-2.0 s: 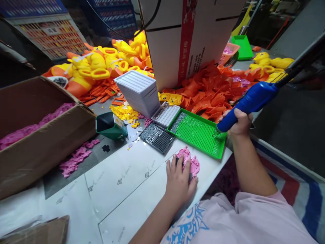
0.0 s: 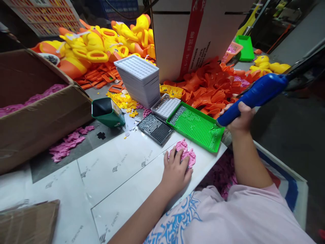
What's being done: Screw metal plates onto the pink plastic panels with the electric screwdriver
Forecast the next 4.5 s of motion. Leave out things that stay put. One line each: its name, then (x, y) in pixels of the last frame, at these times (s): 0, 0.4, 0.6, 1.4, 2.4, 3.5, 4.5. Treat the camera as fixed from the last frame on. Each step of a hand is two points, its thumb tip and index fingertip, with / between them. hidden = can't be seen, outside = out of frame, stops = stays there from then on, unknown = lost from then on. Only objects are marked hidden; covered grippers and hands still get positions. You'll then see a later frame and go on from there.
blue electric screwdriver: (254, 97) (252, 100) (250, 101) (260, 96) (224, 115) (220, 122) (224, 84)
right hand: (240, 104)/(237, 105) (238, 109)/(236, 107) (236, 108)/(234, 107) (247, 105)/(241, 102) (214, 124)/(205, 122) (200, 137)/(195, 127) (214, 90)/(211, 91)

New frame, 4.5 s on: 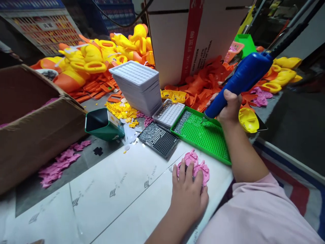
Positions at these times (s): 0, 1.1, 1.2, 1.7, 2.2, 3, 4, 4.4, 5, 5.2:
blue electric screwdriver: (239, 81) (245, 80) (246, 89) (207, 102) (201, 109) hidden (239, 82) (253, 106) (243, 131) (241, 134)
right hand: (226, 89)/(221, 91) (236, 89)/(224, 88) (250, 90)/(229, 93) (210, 118)/(191, 113) (206, 128)/(183, 122) unknown

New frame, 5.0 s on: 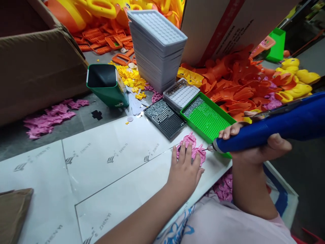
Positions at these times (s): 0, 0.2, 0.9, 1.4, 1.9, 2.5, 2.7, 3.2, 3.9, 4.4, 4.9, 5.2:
blue electric screwdriver: (277, 127) (273, 130) (257, 139) (284, 144) (300, 154) (290, 152) (292, 156) (295, 167) (323, 158) outside outside (285, 146)
pink plastic panel: (199, 156) (200, 156) (199, 155) (199, 155) (199, 155) (198, 155) (199, 155) (199, 156) (202, 158) (203, 159) (204, 172) (203, 172)
left hand: (203, 168)/(199, 155) (203, 169)/(199, 155) (204, 169)/(199, 154) (203, 169)/(198, 154) (202, 169)/(198, 154) (203, 170)/(198, 154) (203, 169)/(198, 155) (199, 165)/(197, 164) (194, 159)/(199, 155) (203, 157)/(208, 152) (205, 158)/(203, 158) (205, 157)/(203, 156)
right hand: (279, 135)/(250, 125) (281, 137)/(254, 124) (296, 150)/(248, 129) (320, 164)/(268, 145) (278, 167)/(249, 142) (268, 166)/(242, 142) (283, 170)/(249, 144) outside/(274, 143) outside/(300, 138) outside/(315, 127) (320, 160)/(276, 127) (291, 157)/(261, 129)

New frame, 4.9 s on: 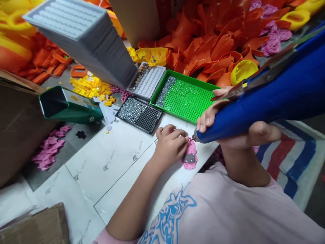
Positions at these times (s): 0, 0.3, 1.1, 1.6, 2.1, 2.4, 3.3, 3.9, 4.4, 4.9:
blue electric screwdriver: (269, 98) (234, 114) (222, 129) (214, 141) outside (235, 5) (231, 10) (243, 4) (226, 75) (215, 96)
pink plastic panel: (190, 155) (189, 155) (190, 154) (189, 152) (188, 155) (187, 153) (187, 149) (187, 144) (187, 140) (187, 141)
left hand: (188, 142)/(187, 142) (188, 140)/(186, 140) (198, 153)/(187, 131) (197, 151)/(187, 130) (193, 152)/(183, 138) (194, 153)/(182, 139) (191, 147)/(184, 132) (188, 145)/(183, 129) stops
right hand: (261, 125)/(218, 95) (239, 127)/(211, 100) unknown

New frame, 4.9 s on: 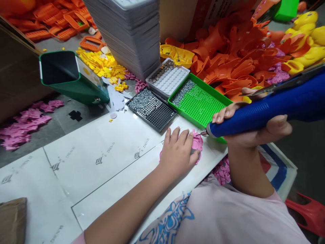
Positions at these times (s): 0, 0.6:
blue electric screwdriver: (272, 110) (285, 109)
right hand: (283, 115)/(253, 99) (252, 137)/(228, 113)

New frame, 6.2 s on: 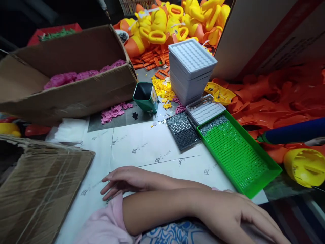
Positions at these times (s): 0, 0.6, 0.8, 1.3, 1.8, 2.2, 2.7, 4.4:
dark green square cup: (146, 98) (146, 98) (146, 98) (128, 94) (135, 98) (140, 97) (137, 96) (136, 98)
left hand: outside (160, 139)/(164, 136) (150, 120)/(144, 112) (139, 106)/(113, 92) (141, 112)/(125, 90) (145, 110)/(130, 87) (144, 107)/(125, 87) (145, 109)/(122, 95)

